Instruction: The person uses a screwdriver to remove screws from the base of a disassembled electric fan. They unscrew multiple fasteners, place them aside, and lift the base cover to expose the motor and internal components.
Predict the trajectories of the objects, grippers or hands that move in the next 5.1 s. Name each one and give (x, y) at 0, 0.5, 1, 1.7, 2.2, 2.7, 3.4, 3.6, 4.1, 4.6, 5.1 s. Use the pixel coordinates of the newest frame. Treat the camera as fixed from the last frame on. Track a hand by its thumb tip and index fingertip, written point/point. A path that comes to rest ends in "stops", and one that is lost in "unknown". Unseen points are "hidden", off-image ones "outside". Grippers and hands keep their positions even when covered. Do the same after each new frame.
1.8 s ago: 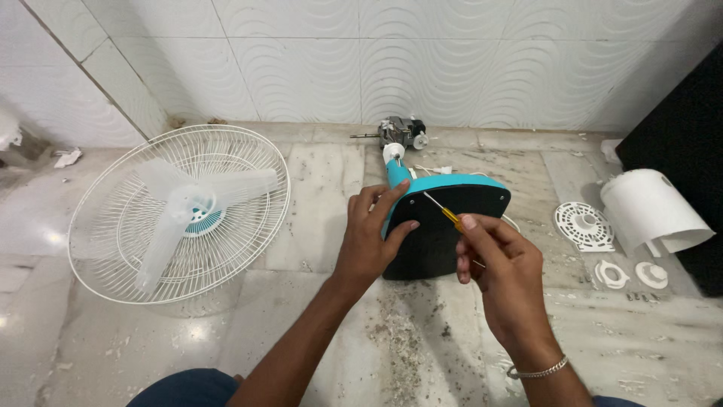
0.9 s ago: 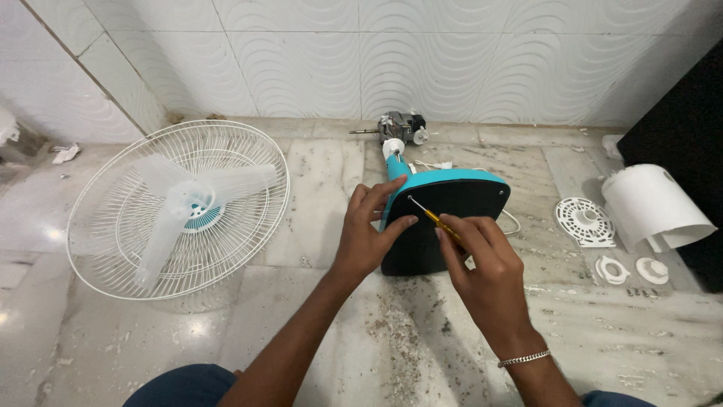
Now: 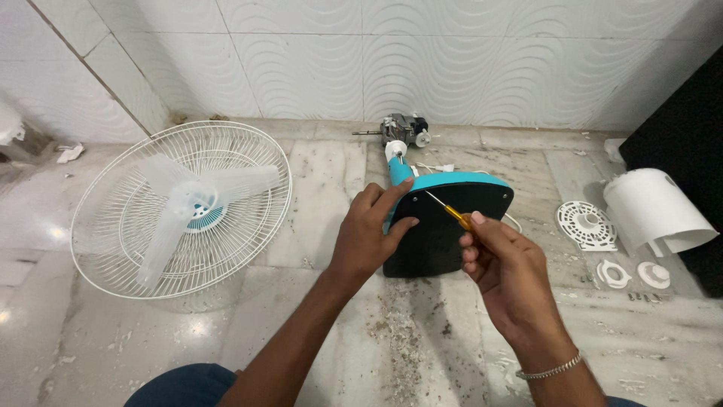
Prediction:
yellow-handled screwdriver: (458, 216) (467, 217) (451, 228) (436, 234) (447, 229) (460, 227) (449, 232) (442, 234) (438, 231) (444, 231) (458, 223)
right hand: (479, 217)/(465, 224) (462, 228)/(471, 203) (446, 236)/(449, 218) (426, 234)/(436, 227) (464, 225)/(444, 231) (454, 230)/(461, 214) (443, 235)/(451, 223) (436, 242)/(442, 228) (429, 230)/(439, 226) (457, 224)/(441, 230) (462, 221)/(458, 218)

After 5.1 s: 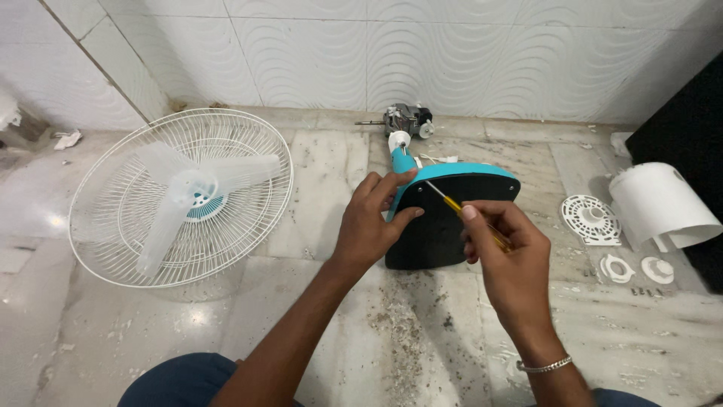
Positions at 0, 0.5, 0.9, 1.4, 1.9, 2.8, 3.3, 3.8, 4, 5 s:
yellow-handled screwdriver: (463, 214) (457, 220) (456, 222) (448, 222) (447, 220) (459, 214) (453, 221) (450, 221) (450, 221) (443, 218)
right hand: (467, 212)/(463, 209) (450, 223)/(457, 210) (449, 223)/(456, 213) (440, 229)/(450, 214) (447, 219)/(443, 213) (470, 215)/(461, 215) (448, 223)/(454, 207) (446, 232)/(445, 214) (448, 232)/(446, 214) (437, 224)/(442, 208)

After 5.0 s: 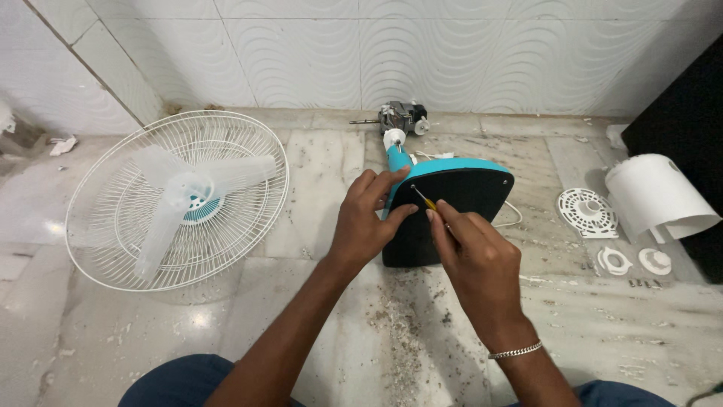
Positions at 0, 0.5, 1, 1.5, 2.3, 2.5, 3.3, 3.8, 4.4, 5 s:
turquoise fan body with black base plate: (439, 200) (442, 202) (447, 201) (440, 203) (440, 203) (442, 204) (444, 200) (443, 214) stops
yellow-handled screwdriver: (438, 214) (525, 191) (579, 215) (551, 248) hidden hidden (572, 262) stops
small silver screw: (412, 187) (411, 185) (411, 185) (411, 185) (411, 185) (411, 185) (427, 172) (483, 200) (501, 220) (513, 217)
left hand: (418, 211)/(408, 166) (415, 210)/(405, 169) (420, 225)/(401, 164) (419, 240)/(388, 169) (409, 249)/(391, 201) (410, 249)/(393, 204) (410, 235)/(396, 183) (414, 247)/(418, 195) (418, 240)/(411, 194) (429, 237)/(427, 194)
right hand: (433, 220)/(437, 204) (530, 192)/(521, 189) (573, 222)/(581, 212) (552, 258)/(559, 250) (505, 205)/(533, 170) (483, 210)/(515, 162) (482, 212)/(510, 169) (479, 245)/(500, 212) (459, 259)/(469, 237) (476, 225)/(499, 193)

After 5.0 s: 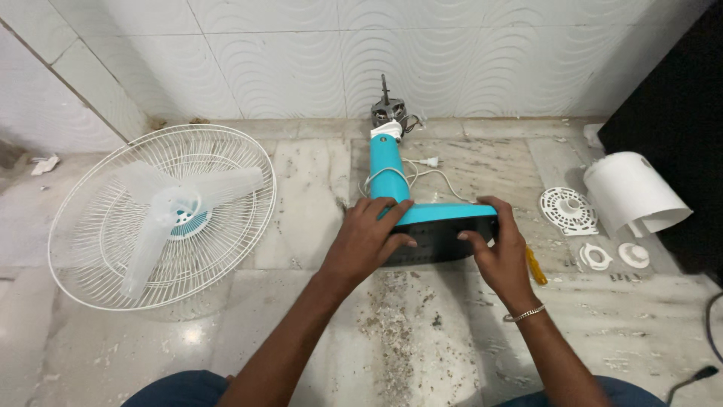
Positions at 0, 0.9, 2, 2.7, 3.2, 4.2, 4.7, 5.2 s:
small silver screw: (494, 222) (502, 245) hidden (472, 255) (472, 255) (442, 279) stops
left hand: (414, 244)/(410, 202) (404, 214)/(396, 175) (376, 223)/(361, 199) (386, 226)/(368, 196) (389, 232)/(372, 198) (394, 216)/(393, 173) (411, 218)/(402, 171) (413, 223)/(412, 178)
right hand: (459, 230)/(480, 198) (475, 243)/(489, 232) (463, 219)/(488, 189) (587, 252)/(593, 251) (570, 266)/(576, 267) (503, 203)/(507, 201) (445, 207)/(448, 190) (444, 203)/(446, 194)

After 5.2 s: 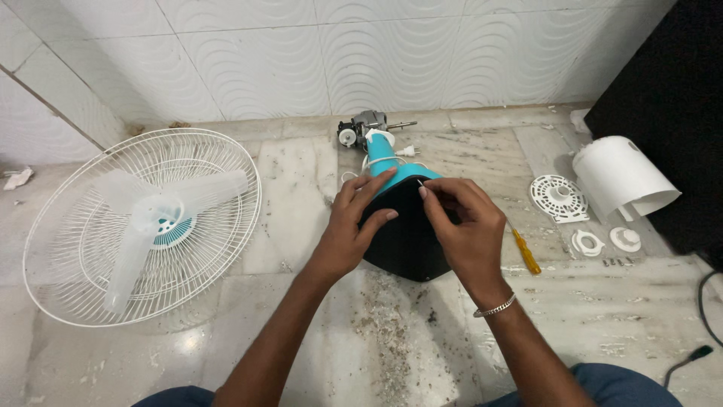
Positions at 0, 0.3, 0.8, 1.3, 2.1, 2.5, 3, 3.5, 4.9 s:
yellow-handled screwdriver: (523, 248) (523, 248) (523, 248) (523, 248) (523, 248) (523, 248) (521, 235) (482, 208) (421, 218)
small silver screw: (420, 183) (420, 185) (405, 180) (401, 182) (397, 181) stops
left hand: (396, 216)/(392, 171) (395, 216)/(393, 171) (389, 208)/(388, 168) (387, 209)/(383, 169) (388, 214)/(380, 174) (385, 214)/(376, 171) (388, 209)/(377, 168) stops
right hand: (425, 194)/(426, 185) (422, 192)/(425, 184) (410, 184)/(415, 179) (405, 190)/(408, 181) (421, 189)/(434, 182) (531, 223)/(541, 218) (522, 247)/(529, 231) (481, 204)/(480, 178) (419, 219)/(421, 203)

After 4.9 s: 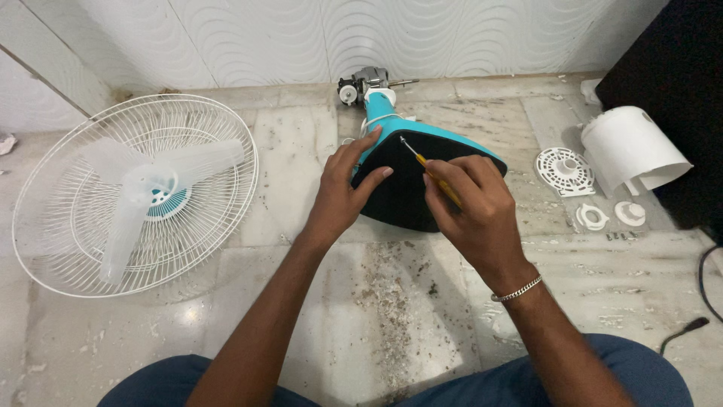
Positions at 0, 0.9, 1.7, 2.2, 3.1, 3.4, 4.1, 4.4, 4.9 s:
yellow-handled screwdriver: (434, 174) (432, 170) (454, 157) (427, 169) (417, 169) (427, 163) (432, 164) (421, 170) (420, 167)
right hand: (425, 183)/(428, 166) (438, 163)/(431, 180) (452, 161)/(457, 144) (432, 177)/(438, 161) (420, 172)/(429, 169) (448, 163)/(438, 177) (439, 175)/(443, 156) (426, 183)/(429, 165) (424, 180)/(429, 163)

